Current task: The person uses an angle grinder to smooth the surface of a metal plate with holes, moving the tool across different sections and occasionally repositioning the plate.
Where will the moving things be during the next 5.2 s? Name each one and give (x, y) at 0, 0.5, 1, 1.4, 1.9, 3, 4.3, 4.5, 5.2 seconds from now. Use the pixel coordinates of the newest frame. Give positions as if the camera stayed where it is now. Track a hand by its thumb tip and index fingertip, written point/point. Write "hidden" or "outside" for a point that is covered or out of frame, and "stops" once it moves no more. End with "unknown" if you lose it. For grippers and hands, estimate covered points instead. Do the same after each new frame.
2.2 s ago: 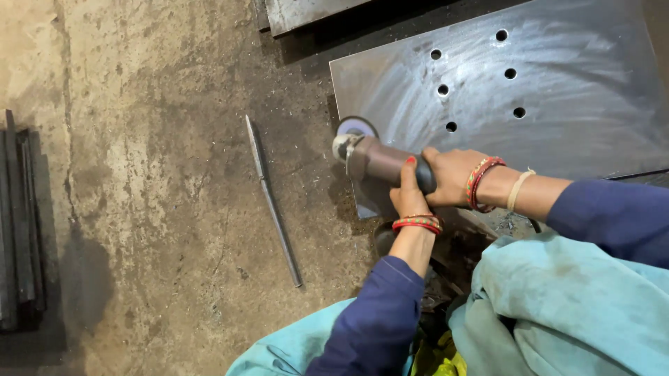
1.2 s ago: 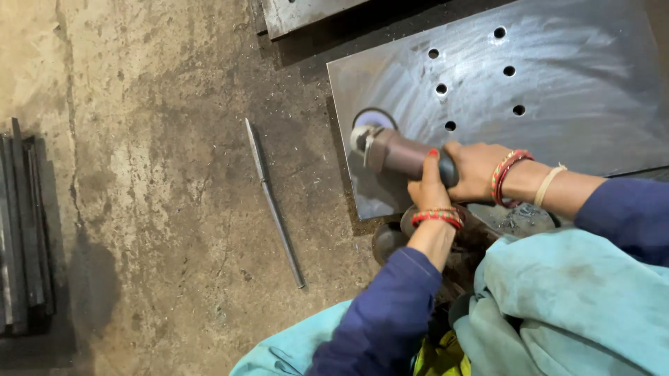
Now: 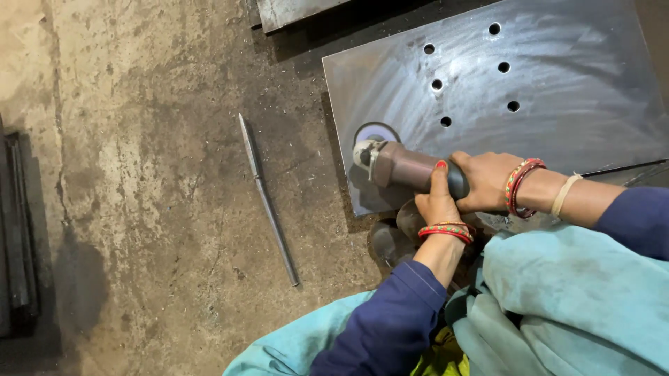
corded angle grinder: (411, 169) (448, 79) (391, 163) (415, 83) (384, 101) (362, 76) (361, 63) (355, 66) (372, 63)
left hand: (440, 164)/(446, 167) (479, 80)/(473, 97) (420, 154)/(427, 156) (443, 82)/(442, 93) (408, 97)/(414, 108) (389, 71)/(395, 93) (389, 60)/(386, 86) (380, 62)/(376, 88) (399, 62)/(388, 87)
right hand: (457, 207)/(461, 166) (475, 131)/(497, 100) (437, 198)/(445, 159) (448, 130)/(464, 103) (424, 146)/(435, 112) (396, 123)/(413, 99) (390, 108)/(409, 92) (384, 108)/(401, 97) (399, 106)/(415, 98)

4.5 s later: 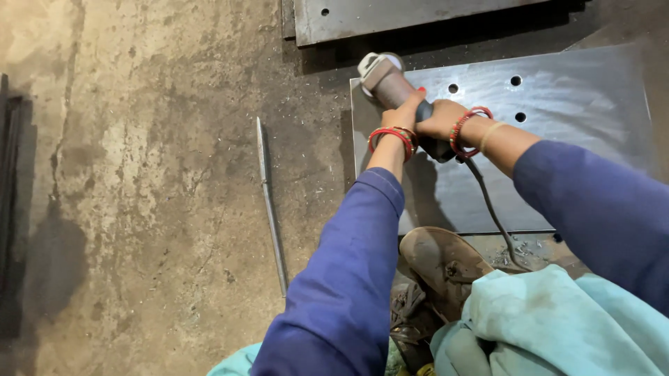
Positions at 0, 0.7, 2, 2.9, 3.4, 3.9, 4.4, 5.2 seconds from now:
corded angle grinder: (396, 92) (412, 92) (403, 150) (417, 100) (471, 99) (421, 121) (469, 96) (466, 114)
left hand: (422, 92)/(410, 115) (439, 95)/(420, 117) (428, 143)/(414, 150) (443, 104)/(429, 125) (498, 108)/(477, 129) (448, 118)/(437, 134) (499, 102)/(474, 124) (494, 119)/(476, 137)
right hand: (416, 133)/(432, 127) (429, 135)/(443, 131) (438, 184)/(444, 156) (433, 146)/(451, 141) (479, 148)/(502, 140) (450, 165)/(468, 145) (484, 147)/(510, 132) (484, 162)/(510, 145)

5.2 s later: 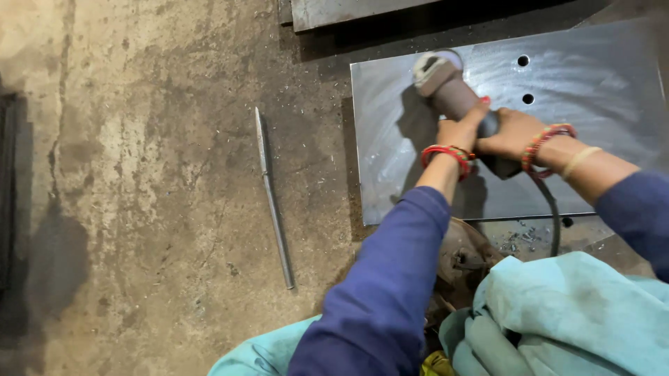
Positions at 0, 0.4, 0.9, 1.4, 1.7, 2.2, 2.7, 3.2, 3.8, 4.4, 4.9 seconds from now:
corded angle grinder: (457, 98) (456, 139) (379, 175) (483, 109) (536, 93) (420, 171) (562, 136) (467, 180) (525, 151) (436, 170) (418, 149)
left hand: (486, 104)/(468, 122) (485, 141)/(478, 149) (403, 173)/(403, 172) (487, 161)/(480, 162) (498, 174)/(493, 172) (485, 201)/(427, 196) (590, 218)/(545, 177) (511, 207)/(458, 199) (536, 182)/(515, 171) (461, 170)/(462, 182) (440, 151)/(438, 162)
right hand: (477, 149)/(504, 128) (489, 189)/(504, 156) (418, 212)/(411, 160) (489, 156)/(508, 98) (527, 146)/(564, 89) (436, 210)/(439, 151) (557, 185)/(596, 129) (490, 225)/(488, 161) (534, 192)/(552, 143) (471, 203)/(445, 152) (447, 184)/(428, 134)

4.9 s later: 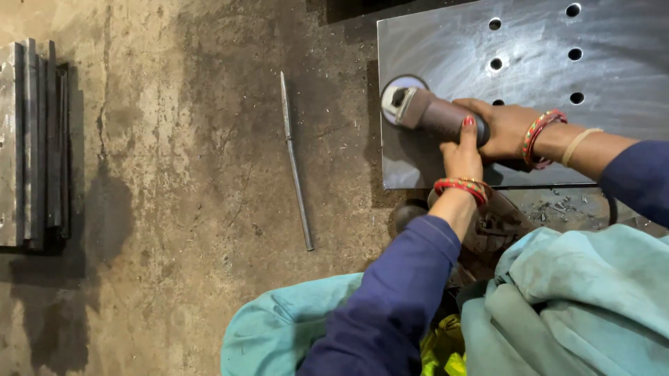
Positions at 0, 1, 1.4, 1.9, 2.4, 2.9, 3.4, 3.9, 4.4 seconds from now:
corded angle grinder: (443, 118) (422, 35) (532, 9) outside outside outside outside outside (597, 10)
left hand: (467, 119)/(463, 133) (493, 169)/(484, 160) (523, 193)/(521, 182) (518, 191)/(517, 181) (519, 191)/(519, 181) (525, 190)/(526, 181) (516, 187)/(519, 177) stops
right hand: (473, 153)/(455, 101) (430, 83)/(445, 27) (520, 63)/(556, 3) outside (600, 35)/outside (472, 58)/(502, 3) (488, 55)/outside outside (573, 73)/(634, 8)

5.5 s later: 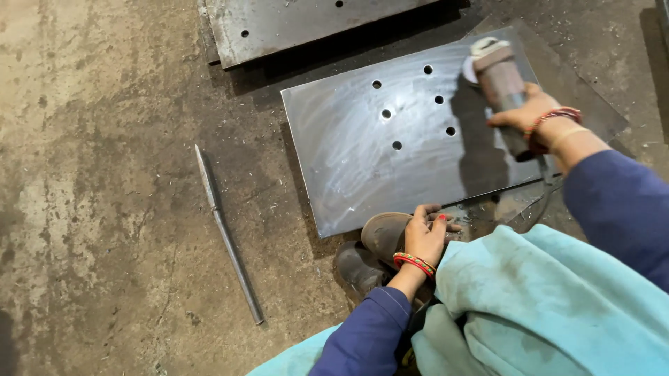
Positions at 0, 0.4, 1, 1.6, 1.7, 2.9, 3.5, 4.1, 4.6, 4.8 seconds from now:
corded angle grinder: (503, 86) (553, 115) (418, 149) (514, 102) (550, 107) (541, 57) (597, 151) (528, 46) (492, 50) (471, 58)
left hand: (442, 215)/(441, 207) (447, 214)/(445, 206) (443, 215)/(439, 208) (444, 215)/(441, 207) (446, 215)/(444, 206) (431, 219)/(431, 211) (443, 215)/(442, 208) (432, 224)/(432, 216) stops
right hand: (492, 123)/(523, 92) (540, 155)/(576, 123) (433, 189)/(435, 137) (504, 142)/(539, 106) (534, 144)/(570, 116) (525, 80)/(543, 79) (585, 178)/(606, 172) (508, 74)/(545, 60) (477, 85)/(511, 62) (462, 96)/(493, 61)

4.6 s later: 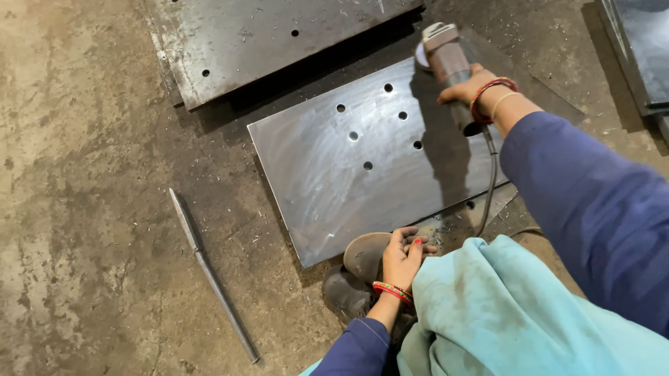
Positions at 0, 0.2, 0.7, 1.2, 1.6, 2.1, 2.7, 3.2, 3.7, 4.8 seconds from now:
corded angle grinder: (451, 66) (432, 75) (526, 101) (471, 132) (428, 136) (571, 163) (547, 112) (595, 169) (553, 118) (543, 172)
left hand: (417, 240)/(416, 230) (415, 238)/(414, 228) (424, 236)/(423, 227) (429, 234)/(427, 225) (423, 235)/(421, 226) (427, 232)/(426, 223) (428, 232)/(426, 223) (430, 230)/(428, 221) (427, 231)/(427, 222) (432, 291)/(436, 277)
right hand: (441, 100)/(470, 75) (429, 112)/(453, 76) (516, 138)/(549, 104) (474, 176)/(497, 129) (438, 176)/(450, 126) (557, 197)/(583, 178) (536, 142)/(552, 129) (590, 199)/(601, 187) (544, 148)/(562, 136) (540, 215)/(563, 172)

